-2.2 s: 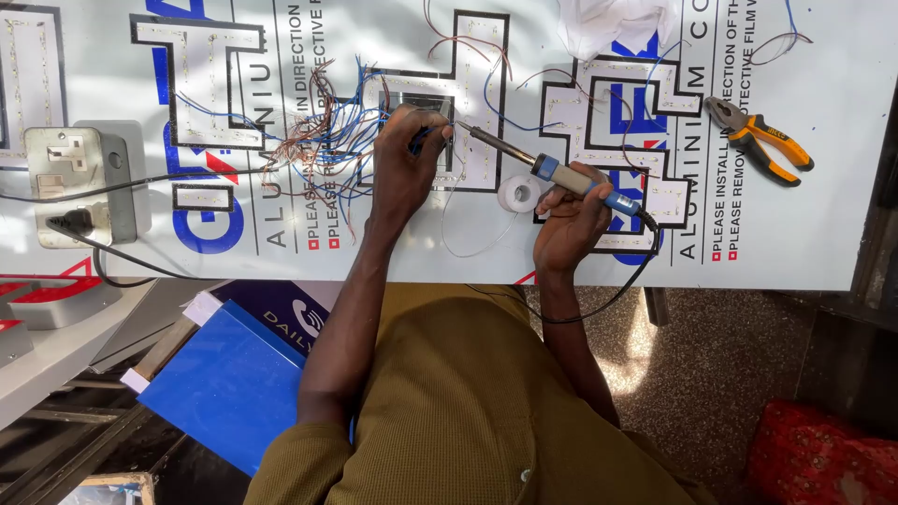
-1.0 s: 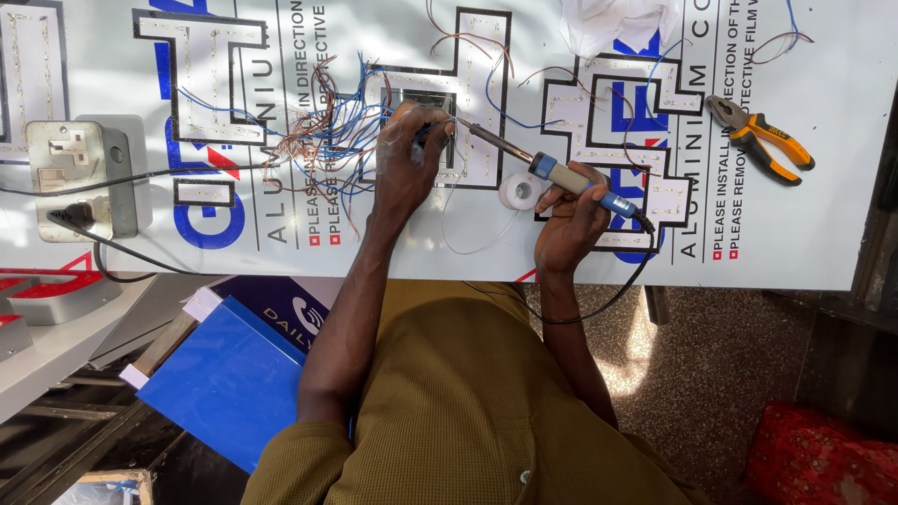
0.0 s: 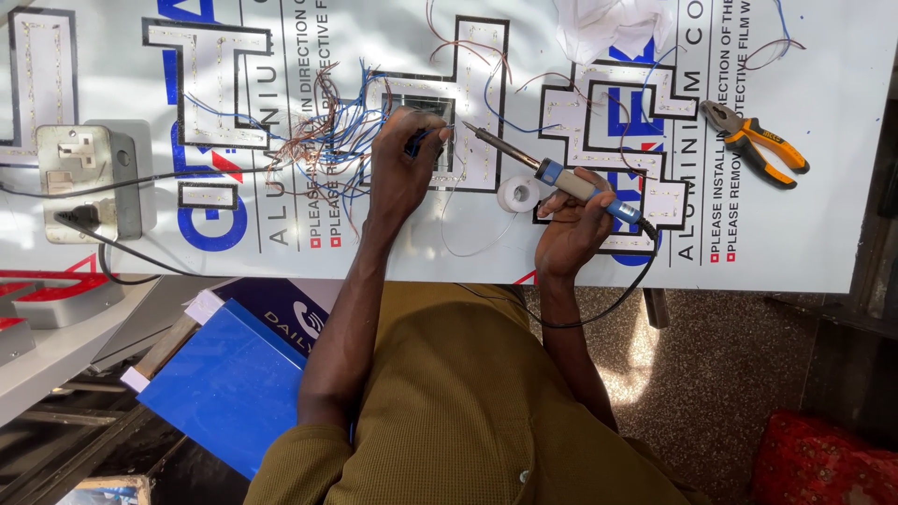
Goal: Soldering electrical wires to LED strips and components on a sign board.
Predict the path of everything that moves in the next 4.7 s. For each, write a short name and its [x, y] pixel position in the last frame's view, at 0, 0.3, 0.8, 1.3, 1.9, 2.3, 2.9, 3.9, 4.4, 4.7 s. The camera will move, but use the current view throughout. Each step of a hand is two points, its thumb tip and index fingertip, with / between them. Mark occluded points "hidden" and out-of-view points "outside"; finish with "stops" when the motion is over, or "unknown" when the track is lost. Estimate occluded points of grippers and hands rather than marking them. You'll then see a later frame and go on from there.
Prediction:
blue and grey soldering iron: [556, 175] [579, 171] [602, 176] [567, 156] [551, 164] [552, 171] [549, 176] [552, 175] [570, 170] [580, 172]
short blue and brown wire: [428, 125] [460, 77] [484, 52] [460, 61] [460, 61] [460, 61] [460, 61] [460, 61] [460, 61] hidden
short blue and brown wire: hidden hidden hidden [350, 122] [404, 111] [432, 120] [436, 126] [435, 123] [431, 40] outside
left hand: [445, 126]/[446, 124] [468, 75]/[463, 81] [474, 54]/[482, 49] [351, 120]/[356, 113] [408, 108]/[411, 110] [442, 123]/[447, 127] [444, 130]/[449, 135] [437, 129]/[446, 132] [428, 41]/[430, 46] outside
right hand: [612, 200]/[579, 173] [636, 198]/[601, 172] [656, 206]/[619, 179] [631, 180]/[591, 157] [609, 188]/[574, 164] [611, 194]/[575, 169] [604, 197]/[571, 175] [607, 199]/[574, 175] [630, 196]/[592, 173] [639, 203]/[604, 176]

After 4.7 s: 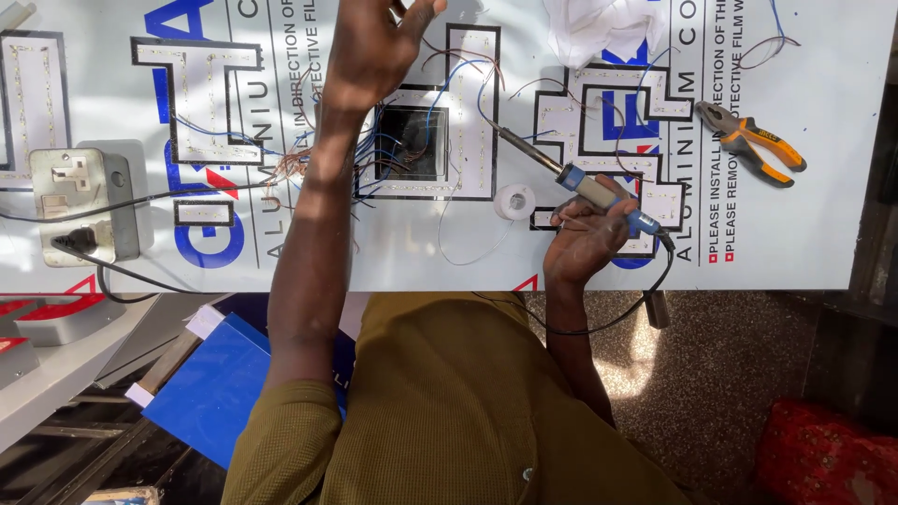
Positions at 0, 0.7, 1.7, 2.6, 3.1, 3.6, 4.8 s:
blue and grey soldering iron: [575, 180] [564, 166] [543, 183] [544, 185] [556, 180] [568, 180] [551, 183]
short blue and brown wire: hidden [396, 81] [423, 136] [426, 138] [423, 119] [434, 10] hidden
left hand: outside [399, 75]/[392, 84] [434, 138]/[435, 136] [439, 139]/[440, 143] [418, 119]/[423, 123] [446, 3]/[445, 9] [436, 146]/[435, 150]
right hand: [635, 210]/[599, 182] [628, 191]/[587, 166] [598, 205]/[565, 181] [595, 210]/[572, 188] [614, 203]/[580, 181] [627, 205]/[592, 179] [610, 207]/[574, 182]

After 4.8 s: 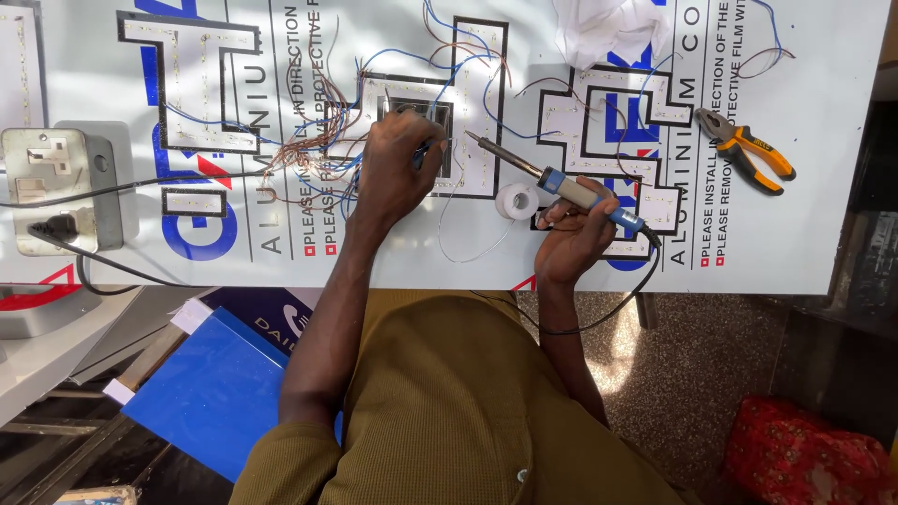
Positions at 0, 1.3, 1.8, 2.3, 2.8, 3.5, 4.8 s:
blue and grey soldering iron: [558, 182] [549, 187] [564, 184] [576, 184] [579, 179] [574, 176] [550, 184]
short blue and brown wire: [435, 135] [440, 140] [438, 98] [476, 41] hidden hidden hidden
short blue and brown wire: hidden hidden hidden hidden [416, 79] [407, 86] [433, 135]
left hand: [444, 141]/[443, 144] [450, 143]/[448, 146] [431, 99]/[426, 108] [477, 27]/[469, 35] [414, 81]/[412, 84] [402, 99]/[400, 101] [436, 144]/[445, 140]
right hand: [617, 208]/[580, 182] [602, 210]/[570, 185] [622, 208]/[586, 184] [634, 211]/[598, 187] [640, 206]/[603, 181] [633, 202]/[598, 177] [609, 203]/[573, 181]

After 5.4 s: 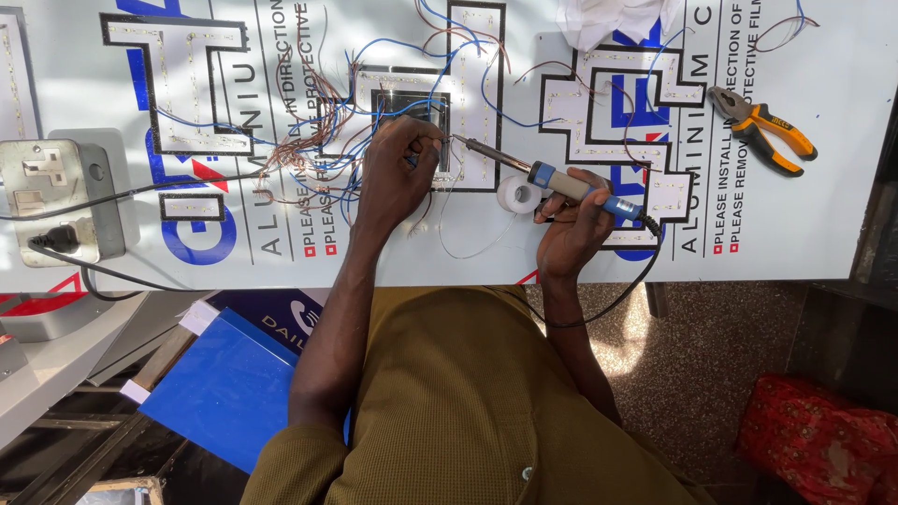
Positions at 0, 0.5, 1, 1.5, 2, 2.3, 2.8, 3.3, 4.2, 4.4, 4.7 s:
blue and grey soldering iron: [550, 177] [549, 177] [548, 178] [552, 180] [568, 176] [575, 180] [576, 180] [556, 174] [552, 172] [555, 176] [552, 181]
short blue and brown wire: [428, 133] [427, 134] [428, 134] [428, 135] [420, 121] [436, 57] [463, 55] hidden hidden hidden hidden
short blue and brown wire: hidden hidden hidden hidden hidden hidden hidden [388, 119] [401, 129] [425, 127] [434, 135]
left hand: [434, 144]/[441, 140] [433, 144]/[441, 139] [434, 142]/[442, 140] [433, 145]/[440, 139] [428, 120]/[423, 122] [424, 50]/[420, 52] [460, 74]/[471, 60] [377, 123]/[390, 120] [404, 126]/[410, 129] [429, 130]/[439, 129] [436, 143]/[444, 141]
right hand: [608, 197]/[572, 173] [607, 198]/[571, 174] [605, 200]/[571, 176] [610, 204]/[574, 177] [632, 199]/[593, 177] [638, 205]/[599, 181] [637, 206]/[599, 181] [621, 194]/[580, 172] [614, 195]/[576, 169] [619, 202]/[581, 175] [611, 205]/[577, 179]

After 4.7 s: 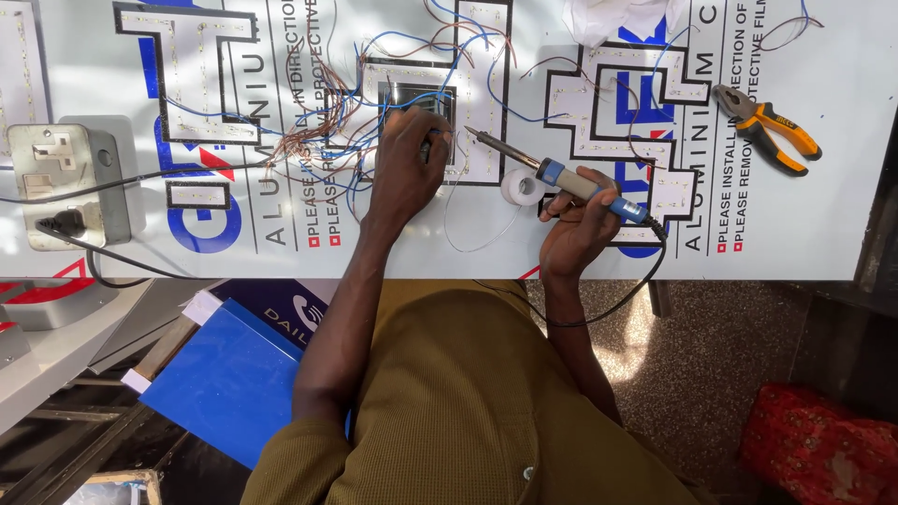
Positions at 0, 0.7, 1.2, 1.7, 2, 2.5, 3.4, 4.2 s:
blue and grey soldering iron: [557, 174] [552, 175] [550, 174] [550, 175] [549, 175] [559, 160] [493, 142] [545, 123]
short blue and brown wire: [441, 126] [440, 130] [440, 131] [441, 132] [440, 132] [449, 144] [461, 188] [454, 158]
left hand: [442, 134]/[450, 132] [448, 134]/[455, 135] [448, 135]/[454, 135] [448, 138]/[454, 137] [446, 141]/[453, 140] [442, 144]/[452, 149] [456, 185]/[463, 195] [456, 159]/[459, 160]
right hand: [615, 198]/[581, 173] [608, 196]/[576, 173] [606, 194]/[573, 171] [604, 196]/[572, 174] [605, 193]/[572, 172] [600, 208]/[586, 170] [474, 194]/[492, 198] [504, 178]/[521, 182]

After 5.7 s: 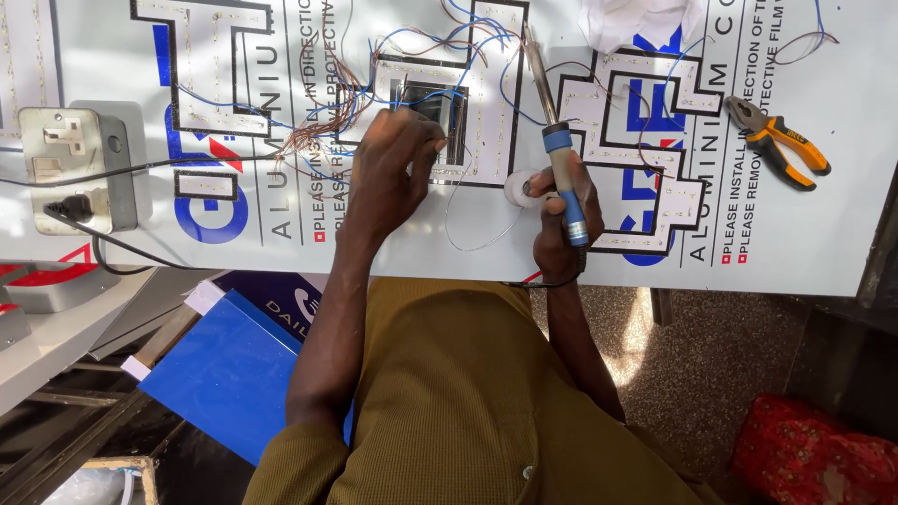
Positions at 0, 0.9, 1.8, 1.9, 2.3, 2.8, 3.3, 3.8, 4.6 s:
blue and grey soldering iron: [557, 140] [539, 134] [559, 145] [558, 145] [559, 157] [559, 167] [560, 190] stops
short blue and brown wire: [439, 137] [467, 155] [426, 118] [425, 109] [424, 152] [436, 168] [444, 150] stops
left hand: [442, 136]/[444, 143] [475, 158]/[473, 155] [426, 134]/[426, 134] [421, 131]/[414, 89] [419, 157]/[430, 152] [438, 166]/[448, 169] [445, 148]/[446, 156] stops
right hand: [559, 206]/[568, 156] [515, 193]/[519, 160] [580, 200]/[583, 165] [577, 194]/[583, 166] [609, 195]/[591, 163] [609, 202]/[589, 174] [620, 212]/[590, 189] stops

